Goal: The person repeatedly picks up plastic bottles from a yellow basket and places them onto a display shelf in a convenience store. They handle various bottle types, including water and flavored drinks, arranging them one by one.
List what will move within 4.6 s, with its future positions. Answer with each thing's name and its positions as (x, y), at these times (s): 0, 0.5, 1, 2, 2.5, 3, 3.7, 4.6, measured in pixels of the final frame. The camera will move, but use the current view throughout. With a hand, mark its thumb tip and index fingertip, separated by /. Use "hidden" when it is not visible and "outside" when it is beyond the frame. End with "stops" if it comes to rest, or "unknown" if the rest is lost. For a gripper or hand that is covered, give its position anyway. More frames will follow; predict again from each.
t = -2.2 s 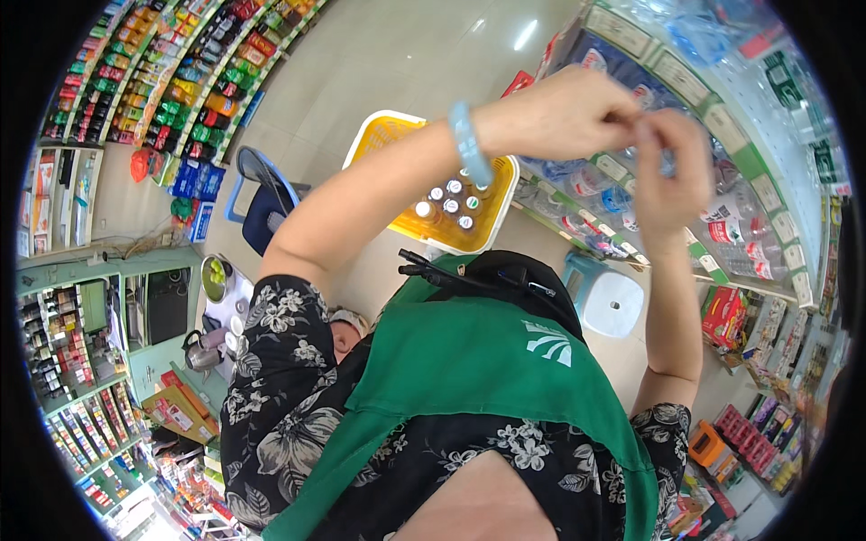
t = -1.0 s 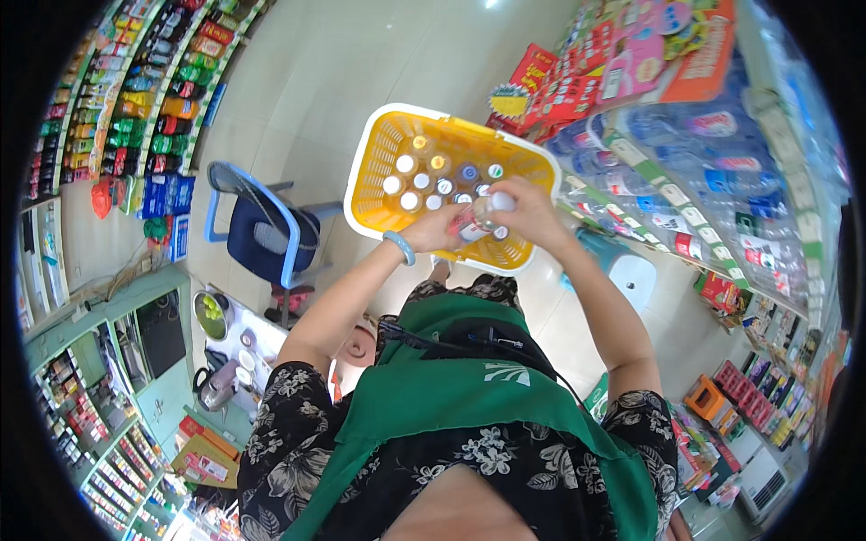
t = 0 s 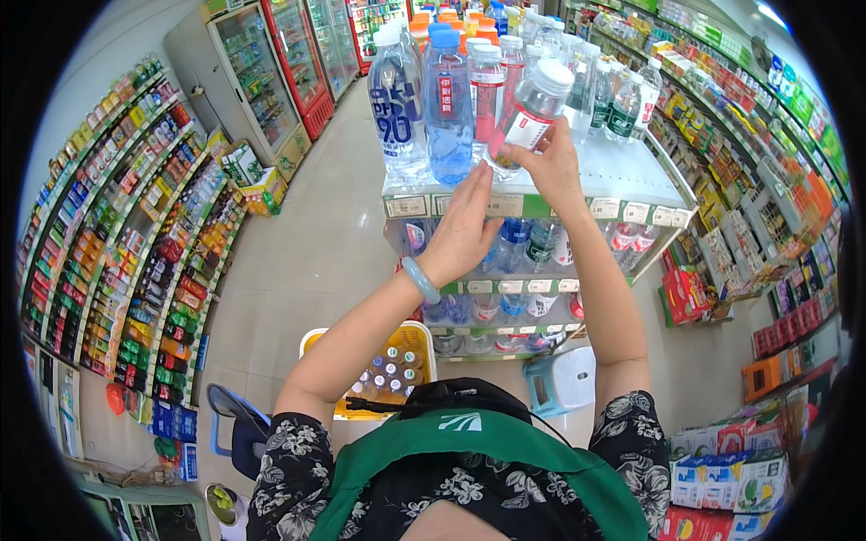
pink-label bottle with white cap: (529, 116) (495, 112) (498, 115) hidden hidden hidden (495, 115) (495, 115)
pink-label bottle with white cap: hidden hidden hidden hidden (366, 404) (363, 383) (540, 228) (511, 92)
left hand: (496, 221)/(486, 167) (493, 219)/(484, 168) (491, 216)/(485, 167) (363, 355)/(367, 347) (349, 408)/(349, 399) (352, 396)/(345, 371) (501, 269)/(504, 186) (536, 169)/(529, 127)
right hand: (502, 149)/(532, 122) (484, 146)/(501, 115) (486, 155)/(513, 123) (367, 350)/(366, 347) (357, 401)/(354, 397) (351, 376)/(347, 359) (494, 265)/(509, 222) (504, 115)/(531, 100)

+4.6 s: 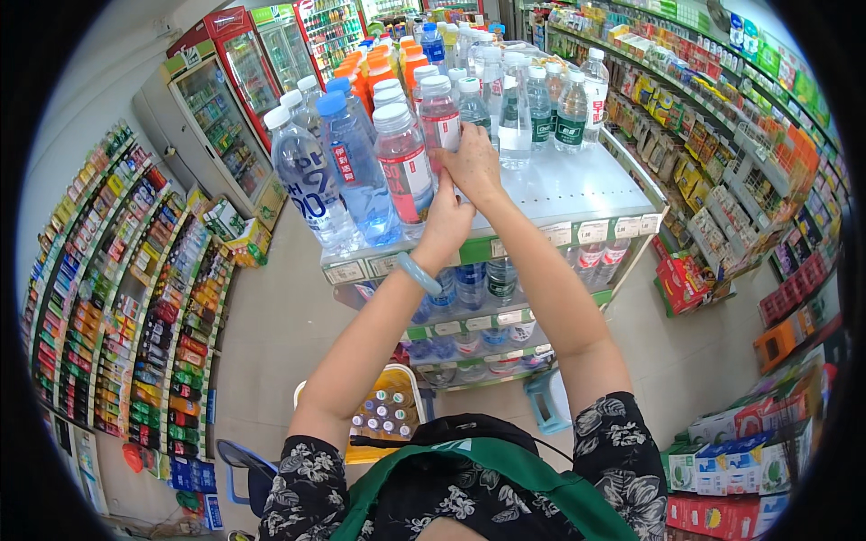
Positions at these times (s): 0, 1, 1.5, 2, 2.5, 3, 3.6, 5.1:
pink-label bottle with white cap: hidden hidden (337, 420) (311, 388) (397, 298) (462, 142) (437, 136) hidden
left hand: (473, 205)/(461, 159) (323, 412)/(323, 410) (346, 436)/(342, 429) (332, 414)/(321, 394) (408, 360)/(386, 315) (483, 226)/(441, 179) (462, 216)/(433, 180) (338, 436)/(339, 433)
right hand: (433, 153)/(461, 129) (319, 410)/(313, 406) (345, 421)/(338, 417) (313, 379)/(310, 359) (381, 355)/(400, 301) (453, 186)/(474, 147) (436, 179)/(457, 142) (344, 437)/(340, 431)

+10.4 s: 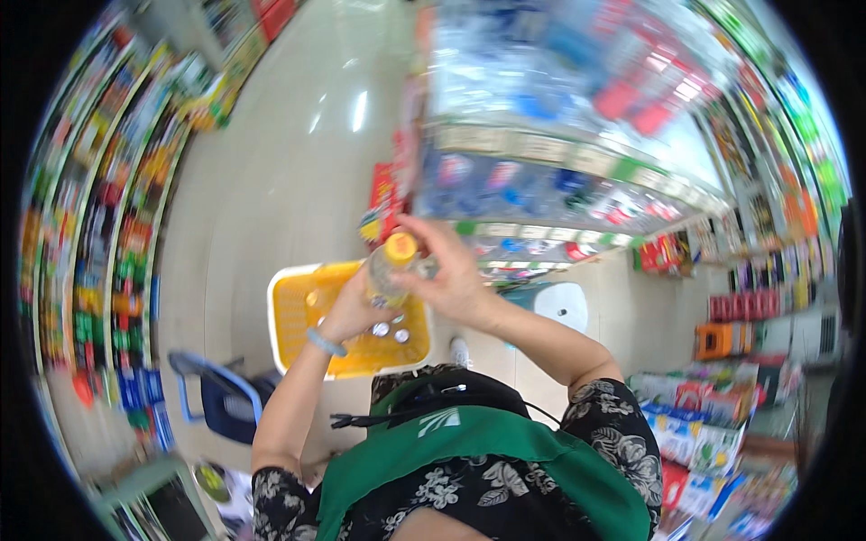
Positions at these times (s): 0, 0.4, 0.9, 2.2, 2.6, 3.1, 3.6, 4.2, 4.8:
yellow-label bottle with yellow cap: (391, 270) (576, 245) (700, 213) hidden hidden hidden hidden (731, 87) (731, 87)
yellow-label bottle with yellow cap: (314, 300) (314, 300) (314, 300) (314, 300) (314, 300) (320, 297) (337, 286) (667, 208) (681, 94)
left hand: (403, 312)/(397, 261) (551, 297)/(545, 236) (630, 249)/(650, 191) (539, 234)/(546, 212) (348, 308)/(350, 297) (323, 306)/(315, 294) (347, 315)/(339, 277) (627, 269)/(625, 198) (634, 185)/(655, 145)
right hand: (399, 279)/(405, 222) (535, 292)/(564, 230) (649, 247)/(659, 200) (562, 235)/(569, 222) (352, 308)/(344, 302) (329, 308)/(320, 297) (348, 276)/(343, 256) (627, 260)/(647, 200) (658, 121)/(670, 88)

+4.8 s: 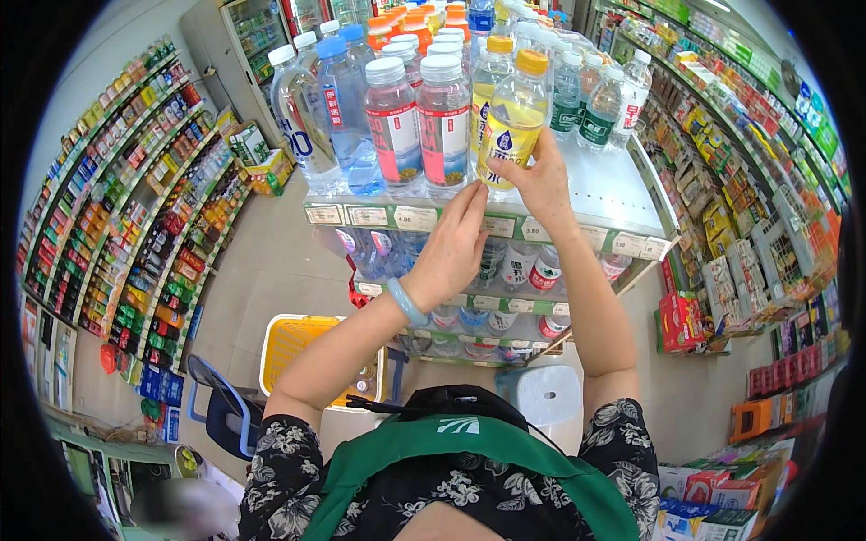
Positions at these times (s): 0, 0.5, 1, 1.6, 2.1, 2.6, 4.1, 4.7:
yellow-label bottle with yellow cap: (514, 124) (498, 122) (489, 154) stops
clear water bottle with white cap: (317, 375) (317, 375) (317, 375) (317, 375) (321, 381) (341, 330) (535, 129) (536, 140)
left hand: (482, 232)/(486, 186) (479, 233)/(483, 188) (427, 261)/(436, 237) (338, 377)/(341, 366) (318, 391)/(319, 383) (344, 369)/(359, 334) (338, 235)/(346, 176) (334, 263)/(340, 219)
right hand: (494, 162)/(516, 125) (488, 166)/(514, 132) (447, 233)/(455, 215) (342, 368)/(341, 366) (330, 385)/(326, 380) (341, 328)/(357, 297) (526, 133)/(554, 103) (567, 197)/(575, 172)

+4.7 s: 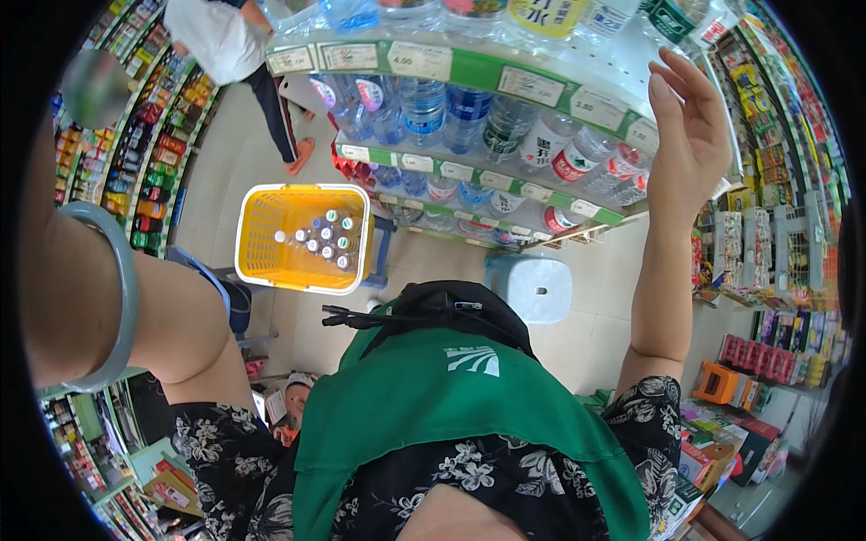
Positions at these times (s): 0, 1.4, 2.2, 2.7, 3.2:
clear water bottle with white cap: (281, 238) (296, 238) (284, 210) (672, 92) (648, 24)
left hand: (247, 113)/(276, 33) (267, 328)/(266, 325) (305, 275)/(313, 221) (579, 165)/(577, 76) (579, 110)/(579, 48)
right hand: (653, 82)/(669, 58) (293, 240)/(291, 237) (286, 205)/(309, 149) (634, 117)/(663, 79) (619, 34)/(670, 16)

